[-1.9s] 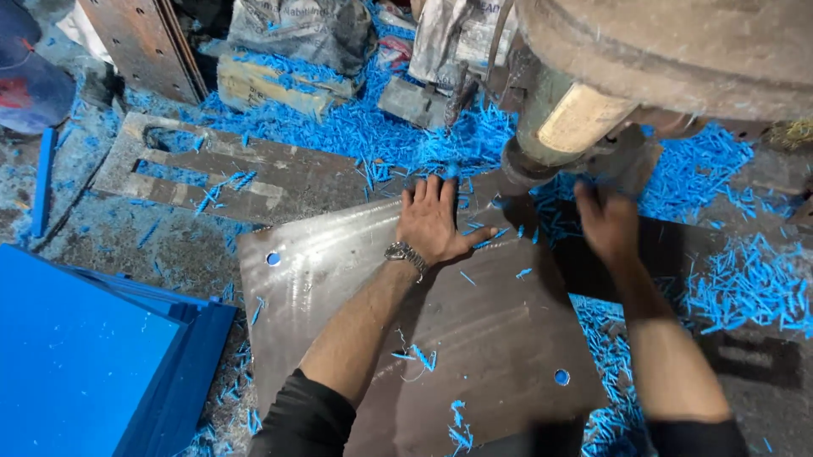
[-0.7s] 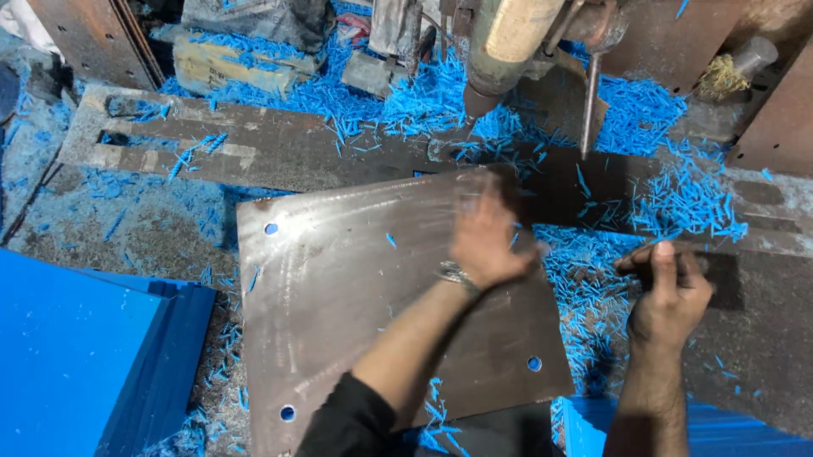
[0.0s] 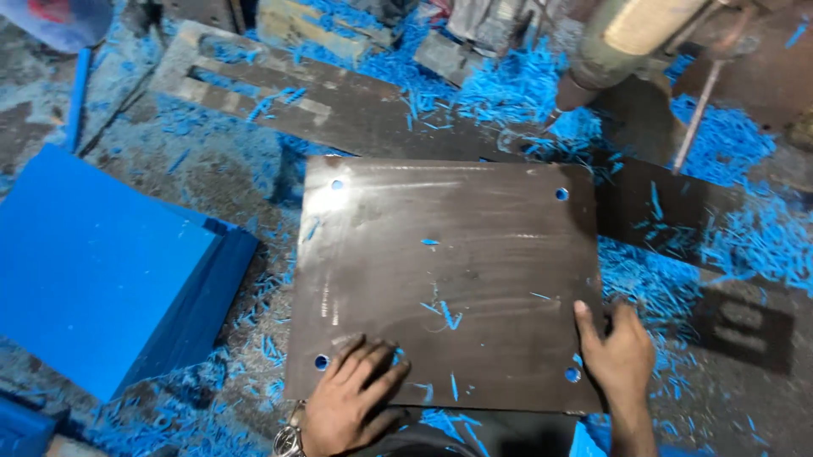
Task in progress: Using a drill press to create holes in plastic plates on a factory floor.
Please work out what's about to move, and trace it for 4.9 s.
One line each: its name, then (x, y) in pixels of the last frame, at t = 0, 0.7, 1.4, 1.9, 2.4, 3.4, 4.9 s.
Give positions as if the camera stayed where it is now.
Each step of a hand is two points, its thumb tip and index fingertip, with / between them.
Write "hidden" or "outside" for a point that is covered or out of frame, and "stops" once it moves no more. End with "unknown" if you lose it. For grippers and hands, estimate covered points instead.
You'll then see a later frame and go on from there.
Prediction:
brown metal template plate with four holes: (447, 282) (376, 255) (377, 265) (360, 306) (437, 286) (457, 265) (462, 271)
left hand: (403, 416)/(406, 361) (226, 281)/(196, 252) (247, 234)/(235, 237) (236, 255)/(222, 250) (327, 197)/(318, 189) (352, 183)/(348, 178) (359, 185)/(352, 182)
right hand: (580, 311)/(606, 318) (454, 388)/(464, 370) (512, 316)/(539, 285) (536, 436)/(533, 417) unknown

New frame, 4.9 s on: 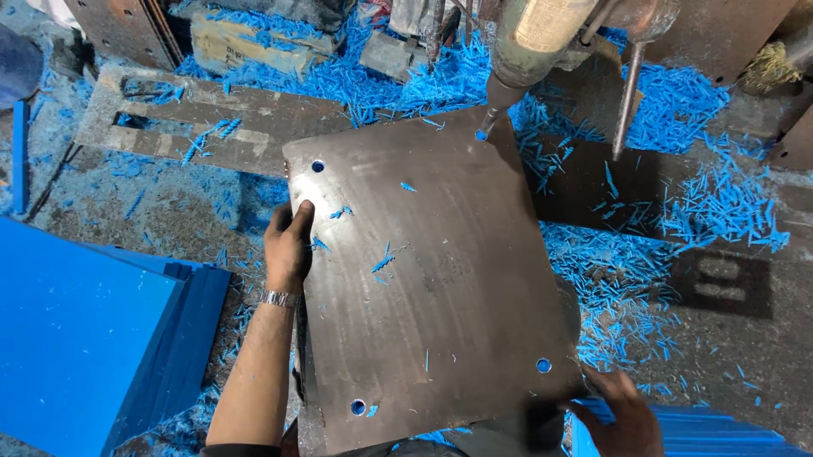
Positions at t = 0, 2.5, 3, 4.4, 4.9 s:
drill press feed lever: (629, 95) (746, 47) (723, 102) (673, 118) (667, 116)
left hand: (305, 207)/(299, 203) (480, 161)/(446, 104) (485, 158)/(440, 112) stops
right hand: (568, 410)/(581, 367) outside/(796, 109) (751, 163)/(762, 143) (671, 186)/(691, 182) (660, 186)/(678, 178)

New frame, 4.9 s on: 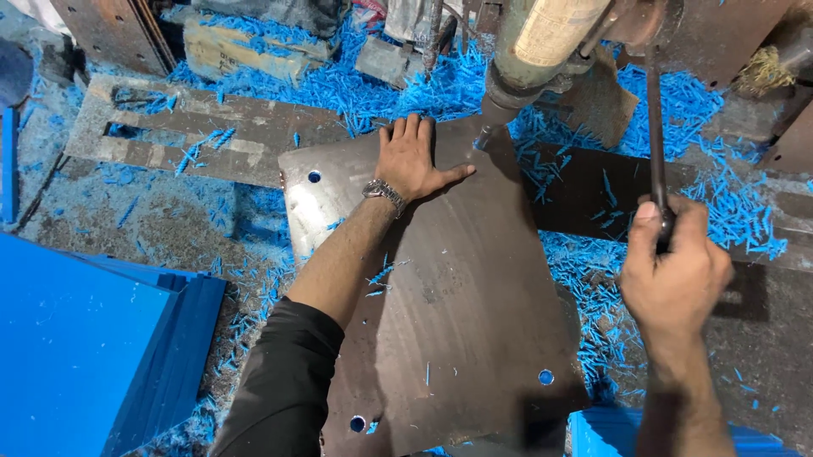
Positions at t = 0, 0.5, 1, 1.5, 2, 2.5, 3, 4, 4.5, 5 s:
drill press feed lever: (657, 137) (650, 131) (646, 138) (638, 144) (633, 137) (630, 138) (624, 132) (615, 129) (613, 124) (607, 117)
right hand: (650, 209)/(667, 201) (641, 211)/(653, 208) (630, 211)/(643, 209) (619, 213)/(631, 211) (608, 209)/(616, 211) (600, 204)/(612, 207) (594, 201)/(604, 200) (577, 185)/(588, 186) (575, 177)/(586, 178) (572, 166)/(581, 162)

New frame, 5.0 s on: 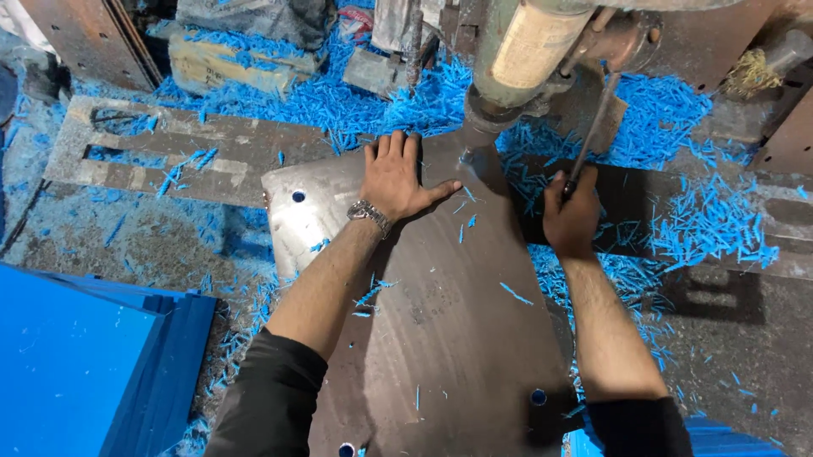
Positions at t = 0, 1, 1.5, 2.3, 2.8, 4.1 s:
drill press feed lever: (593, 131) (588, 122) (589, 116) (595, 98) (588, 97) (593, 91)
right hand: (561, 179)/(570, 176) (559, 159)/(569, 159) (560, 143)/(573, 146) (552, 130)/(580, 127) (558, 115)/(576, 112) (558, 101)/(572, 82)

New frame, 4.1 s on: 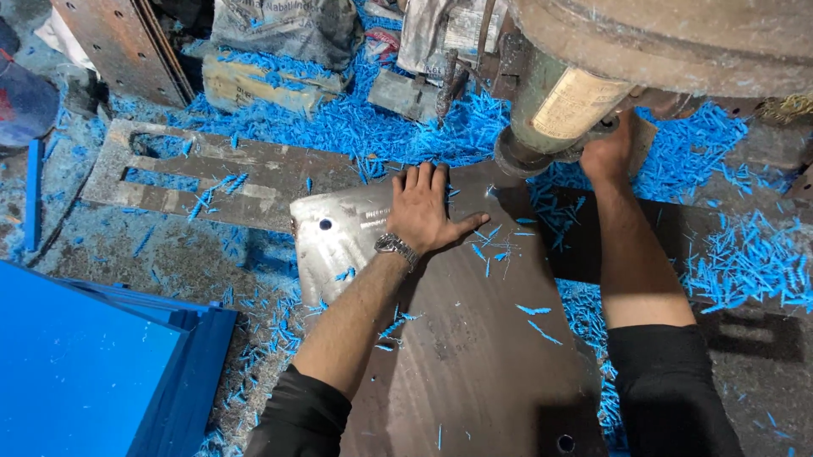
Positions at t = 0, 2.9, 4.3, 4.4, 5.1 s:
brown metal template plate with four holes: (440, 325) (432, 342) (435, 361) (441, 362) (440, 318)
drill press feed lever: (622, 104) hidden (632, 128) stops
left hand: (485, 221)/(444, 169) (480, 227)/(434, 174) (301, 275)/(283, 264) (249, 258)/(218, 258) (325, 221)/(290, 214)

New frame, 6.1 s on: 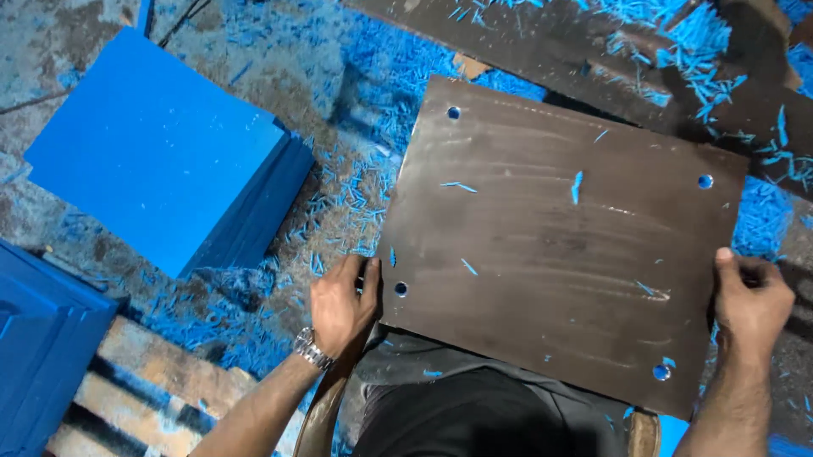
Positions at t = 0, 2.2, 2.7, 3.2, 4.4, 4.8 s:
brown metal template plate with four holes: (559, 241) outside outside outside outside outside
blue plastic plate with drilled corner holes: hidden (612, 273) (612, 273) (612, 273) (579, 281) (698, 309)
left hand: (374, 259)/(360, 272) outside (739, 269)/(735, 254) (542, 202)/(542, 205) (414, 225)/(392, 211) (446, 185)/(456, 191)
right hand: (726, 256)/(735, 265) outside outside outside (731, 337)/(715, 339) outside

